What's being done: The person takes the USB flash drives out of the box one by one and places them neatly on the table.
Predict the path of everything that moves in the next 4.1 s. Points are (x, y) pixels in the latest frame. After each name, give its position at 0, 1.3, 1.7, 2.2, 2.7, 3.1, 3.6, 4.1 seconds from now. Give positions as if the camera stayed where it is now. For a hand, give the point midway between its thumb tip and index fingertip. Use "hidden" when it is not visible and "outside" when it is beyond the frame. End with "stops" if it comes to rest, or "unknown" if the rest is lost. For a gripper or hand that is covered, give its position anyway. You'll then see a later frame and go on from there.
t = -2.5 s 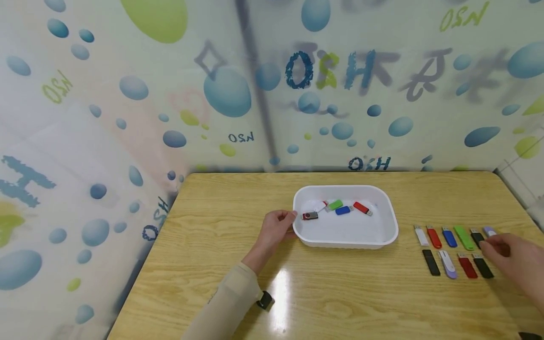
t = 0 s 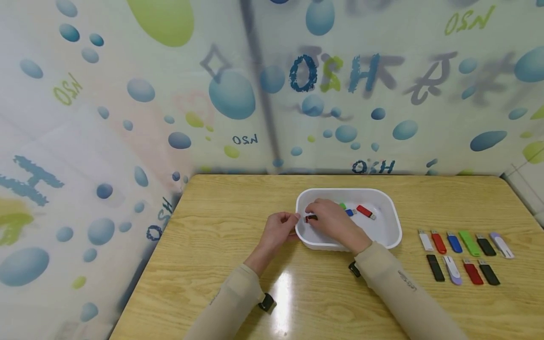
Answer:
red and silver swivel USB drive: (312, 218) (313, 218) (322, 217) (341, 213) (367, 216) (392, 218) (430, 223) (462, 230)
right hand: (303, 217) (305, 220) (314, 220) (333, 218) (358, 219) (382, 221) (417, 225) (449, 233)

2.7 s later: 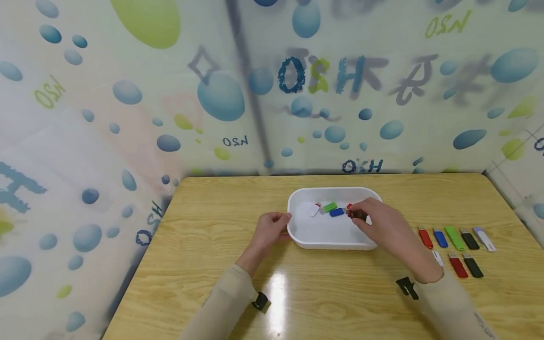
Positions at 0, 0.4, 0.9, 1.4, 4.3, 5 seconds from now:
red and silver swivel USB drive: (356, 214) (380, 215) (416, 219) (447, 225) (489, 268) (489, 268)
right hand: (348, 217) (371, 219) (404, 222) (435, 229) (499, 249) (435, 221)

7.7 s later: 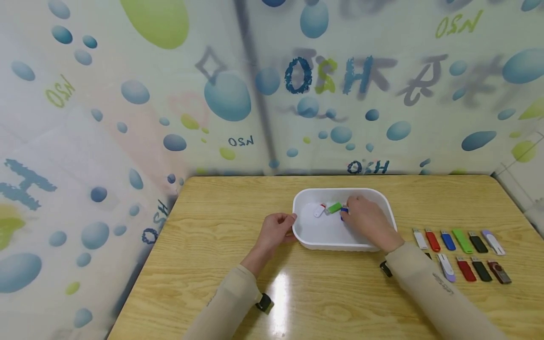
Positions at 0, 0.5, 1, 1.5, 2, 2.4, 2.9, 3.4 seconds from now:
blue USB drive: (344, 210) (343, 211) (347, 211) (357, 212) (374, 213) (400, 218) (437, 225) (465, 230)
right hand: (341, 214) (340, 215) (345, 216) (352, 218) (367, 217) (394, 220) (430, 227) (462, 233)

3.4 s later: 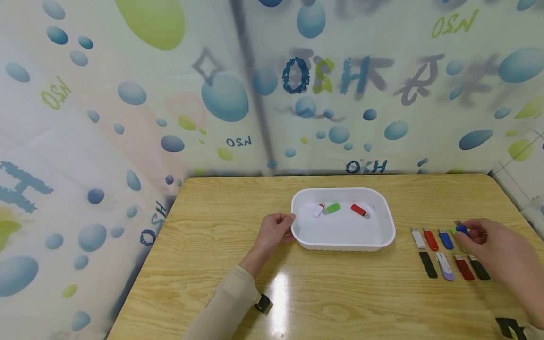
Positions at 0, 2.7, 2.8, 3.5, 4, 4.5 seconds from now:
blue USB drive: (462, 229) (512, 270) stops
right hand: (460, 232) (521, 255) (521, 249) (418, 211) (368, 211) (352, 209)

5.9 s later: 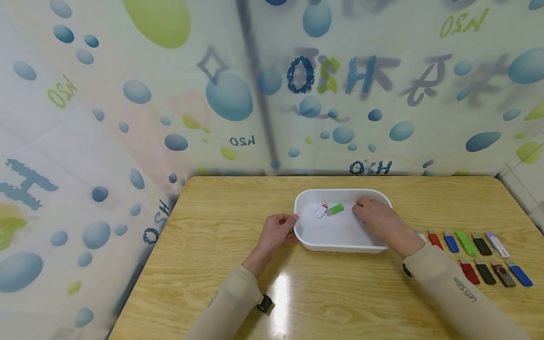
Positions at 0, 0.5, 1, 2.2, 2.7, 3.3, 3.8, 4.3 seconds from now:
red USB drive: hidden (361, 222) (360, 224) (378, 220) (408, 230) (437, 240) (432, 234) (420, 218)
right hand: (354, 217) (358, 220) (355, 225) (371, 223) (399, 233) (426, 242) (424, 236) (414, 221)

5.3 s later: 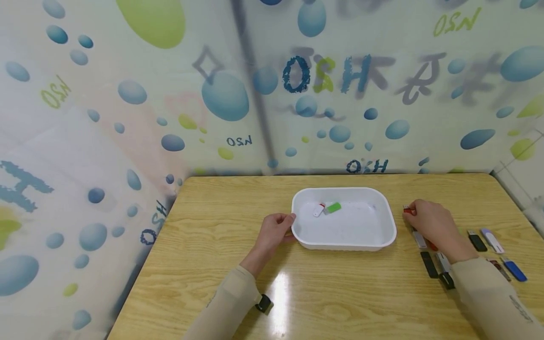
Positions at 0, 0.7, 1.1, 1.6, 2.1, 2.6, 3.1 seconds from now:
right hand: (407, 216) (407, 219) (413, 215) (384, 203) (343, 208) (328, 209) (326, 212)

